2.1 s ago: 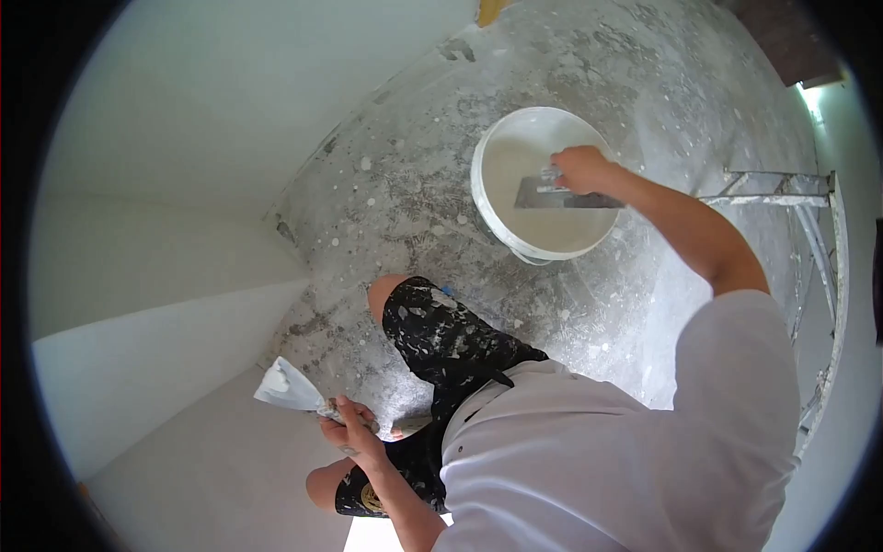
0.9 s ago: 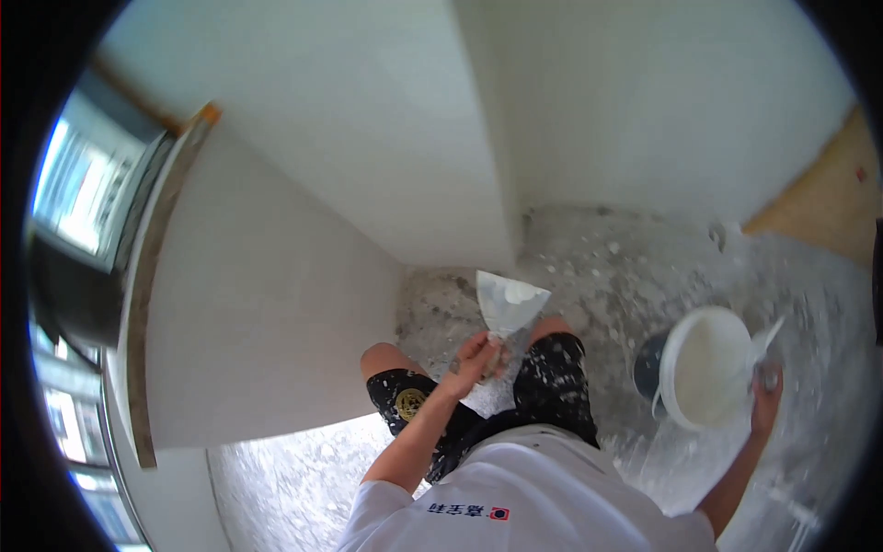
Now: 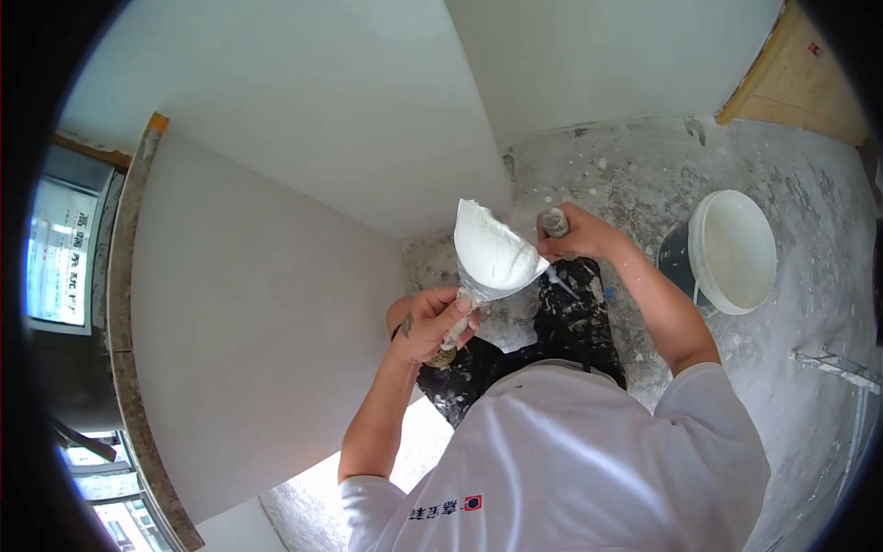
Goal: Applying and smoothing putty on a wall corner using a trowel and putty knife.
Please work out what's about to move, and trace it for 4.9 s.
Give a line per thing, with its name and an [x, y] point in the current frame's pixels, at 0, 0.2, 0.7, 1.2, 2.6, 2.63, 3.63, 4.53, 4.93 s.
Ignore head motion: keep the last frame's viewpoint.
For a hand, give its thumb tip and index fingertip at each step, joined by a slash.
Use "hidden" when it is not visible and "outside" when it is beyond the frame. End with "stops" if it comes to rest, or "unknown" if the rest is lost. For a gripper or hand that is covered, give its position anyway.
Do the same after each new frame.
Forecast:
rectangular steel trowel: [544, 262] [555, 231] [496, 267] [508, 254] [395, 204] [389, 203] [455, 158] [428, 203] [459, 227]
wide putty knife: [488, 262] [449, 244] [423, 305] [409, 332] [423, 320] [421, 317] [434, 285] [462, 282] [380, 254]
left hand: [465, 300]/[479, 313] [438, 286]/[453, 294] [433, 310]/[422, 297] [421, 361]/[414, 359] [440, 346]/[441, 348] [440, 342]/[441, 343] [417, 318]/[432, 319] [430, 312]/[437, 311] [379, 296]/[397, 294]
right hand: [539, 252]/[545, 245] [565, 224]/[565, 234] [504, 294]/[491, 270] [505, 268]/[498, 252] [396, 235]/[395, 213] [390, 233]/[390, 209] [447, 173]/[445, 158] [437, 195]/[444, 195] [473, 212]/[476, 233]

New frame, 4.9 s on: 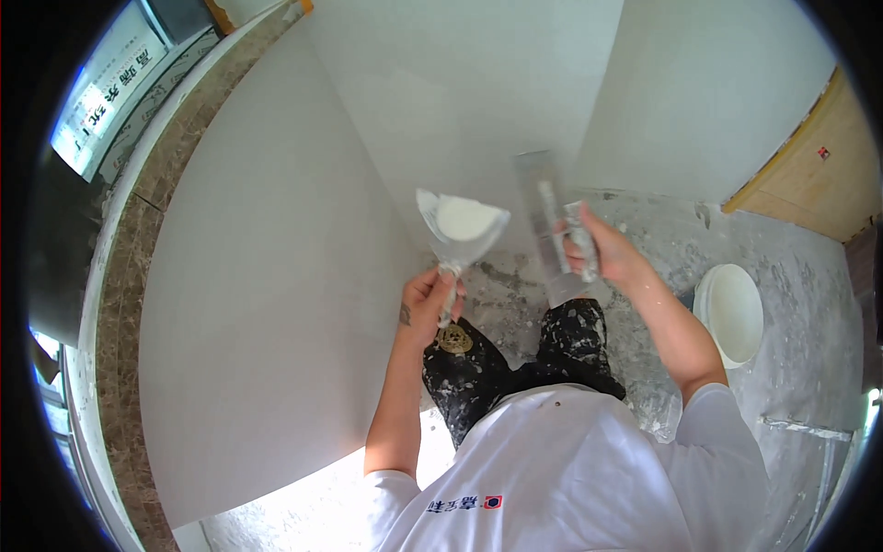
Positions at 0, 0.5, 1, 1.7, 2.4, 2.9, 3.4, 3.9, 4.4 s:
rectangular steel trowel: [549, 225] [512, 237] [389, 116] [535, 77] [403, 35] [526, 134] [500, 255] [560, 292] [535, 310]
wide putty knife: [461, 232] [421, 236] [428, 323] [454, 314] [454, 327] [454, 304] [501, 279] [445, 248] [452, 257]
left hand: [449, 274]/[463, 278] [419, 271]/[417, 259] [437, 356]/[442, 356] [457, 349]/[461, 347] [453, 361]/[460, 365] [445, 339]/[458, 340] [485, 316]/[493, 326] [444, 288]/[438, 281] [438, 294]/[433, 278]
right hand: [568, 214]/[563, 235] [520, 269]/[508, 234] [360, 154]/[366, 159] [509, 97]/[487, 100] [384, 57]/[381, 66] [548, 147]/[553, 141] [518, 248]/[522, 239] [565, 267]/[559, 271] [529, 268]/[524, 274]

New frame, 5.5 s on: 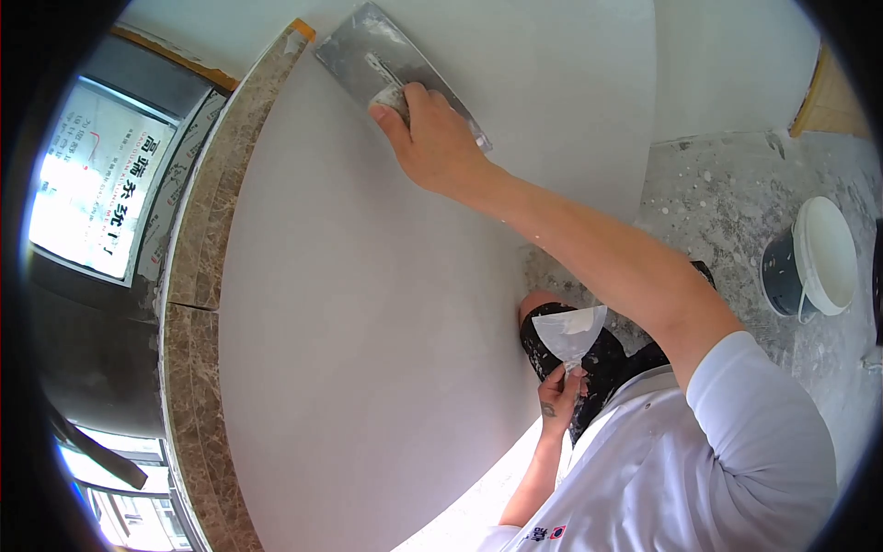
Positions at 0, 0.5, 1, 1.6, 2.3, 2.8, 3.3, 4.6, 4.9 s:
rectangular steel trowel: [397, 80] [436, 123] [395, 81] [502, 191] [382, 44] [417, 108] [378, 52] [446, 139] [531, 213]
wide putty knife: [570, 335] [576, 338] [572, 341] [558, 347] [574, 332] [571, 338] [571, 339] [552, 351] [563, 354]
left hand: [579, 369]/[585, 370] [584, 370]/[590, 373] [579, 374]/[586, 376] [562, 381]/[574, 379] [573, 364]/[589, 368] [566, 368]/[581, 376] [568, 370]/[582, 377] [552, 380]/[567, 384] [557, 386]/[572, 387]
right hand: [379, 113]/[411, 110] [425, 167]/[447, 154] [387, 128]/[414, 117] [499, 221]/[514, 211] [383, 73]/[415, 91] [414, 142]/[440, 140] [368, 79]/[406, 89] [443, 177]/[459, 164] [550, 234]/[566, 223]

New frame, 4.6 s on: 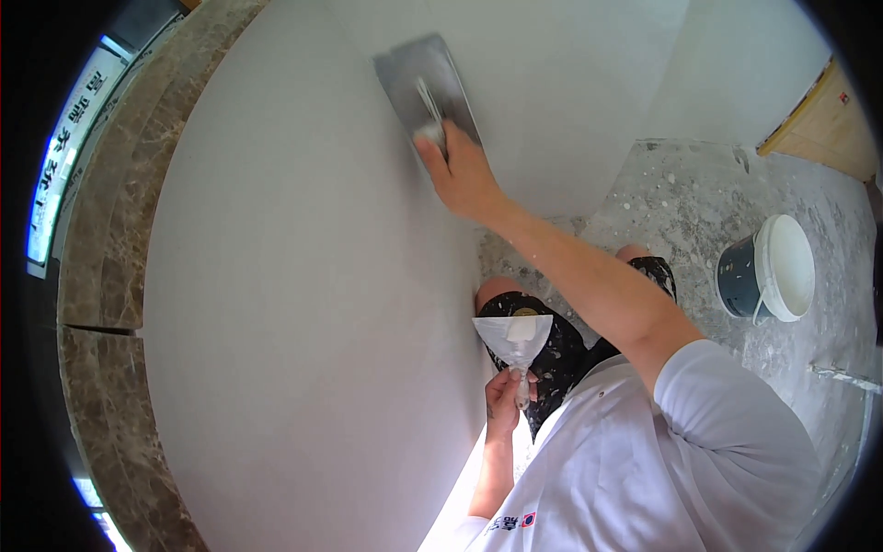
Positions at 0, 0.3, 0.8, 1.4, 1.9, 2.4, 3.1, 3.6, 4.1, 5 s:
rectangular steel trowel: [429, 102] [507, 194] [618, 272] [617, 279] [558, 236] [536, 224] [521, 227] [512, 216] [496, 134] [604, 142]
wide putty knife: [515, 341] [526, 344] [570, 304] [571, 305] [525, 334] [535, 371] [530, 378] [538, 368] [529, 303] [534, 266]
left hand: [516, 371]/[530, 375] [521, 377]/[535, 378] [561, 333]/[574, 339] [533, 311]/[536, 287] [532, 359]/[529, 361] [540, 386]/[537, 389] [536, 393]/[533, 396] [544, 388]/[534, 386] [537, 334]/[534, 328] [526, 307]/[538, 308]
right hand: [420, 144]/[437, 132] [527, 219]/[542, 208] [637, 265]/[639, 266] [626, 295]/[613, 280] [558, 254]/[554, 239] [531, 240]/[531, 227] [519, 251]/[519, 236] [508, 239]/[506, 216] [486, 173]/[492, 142] [618, 149]/[611, 142]

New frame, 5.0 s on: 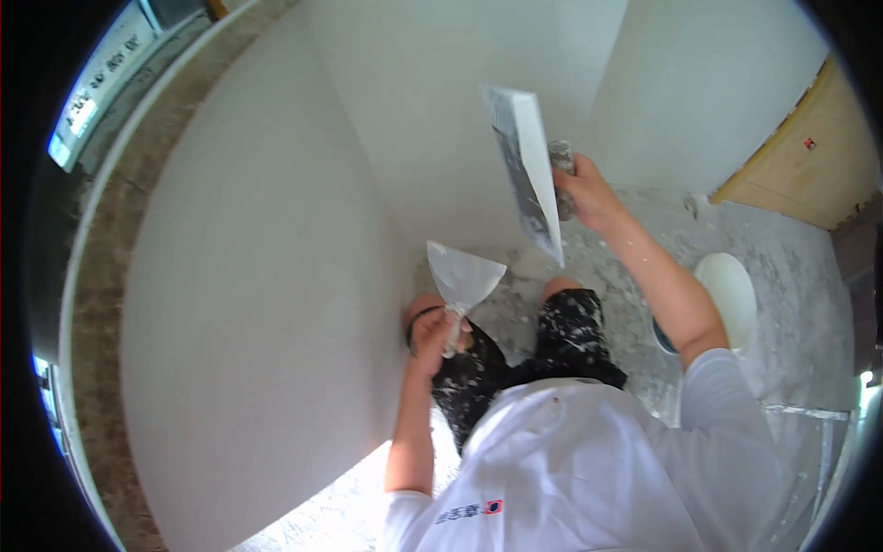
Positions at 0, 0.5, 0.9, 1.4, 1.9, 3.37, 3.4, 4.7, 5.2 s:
rectangular steel trowel: [528, 168] [551, 252] [575, 199] [464, 151] [361, 45] outside outside [444, 1] [681, 53]
wide putty knife: [462, 280] [497, 247] [504, 263] [471, 310] [458, 344] [501, 313] [498, 310] [461, 299] [472, 296]
left hand: [451, 316]/[463, 319] [482, 291]/[495, 301] [484, 295]/[494, 308] [458, 342]/[470, 350] [451, 374]/[465, 383] [488, 344]/[496, 356] [485, 340]/[492, 352] [465, 329]/[458, 325] [475, 327]/[474, 328]
right hand: [538, 174]/[536, 170] [546, 236]/[552, 233] [540, 211]/[545, 208] [493, 153]/[474, 183] [343, 64]/[336, 86] outside outside/[514, 9] [408, 11]/[400, 21] [694, 70]/[665, 63]

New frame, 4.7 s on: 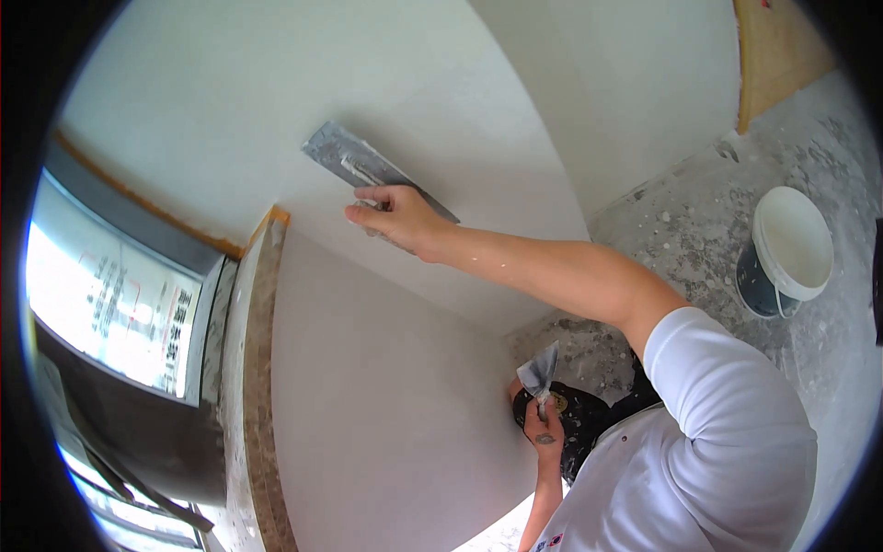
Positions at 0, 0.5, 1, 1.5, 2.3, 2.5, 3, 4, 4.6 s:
rectangular steel trowel: [373, 172] [581, 58] [590, 235] [428, 229] [387, 85] [500, 25] [648, 187] [805, 266] [824, 255]
wide putty knife: [539, 374] [551, 365] [589, 333] [518, 367] [539, 375] [552, 365] [592, 353] [641, 343] [649, 348]
left hand: [550, 398]/[545, 396] [561, 392]/[563, 392] [568, 368]/[580, 371] [522, 398]/[541, 390] [540, 405]/[557, 393] [549, 396]/[566, 392] [583, 383]/[594, 386] [633, 366]/[642, 371] [639, 376]/[646, 387]
right hand: [351, 208]/[357, 206] [603, 69]/[577, 81] [587, 240]/[576, 224] [440, 242]/[468, 267] [384, 84]/[379, 102] [514, 8]/[488, 35] [666, 194]/[665, 184] [804, 244]/[807, 234] [827, 243]/[824, 238]

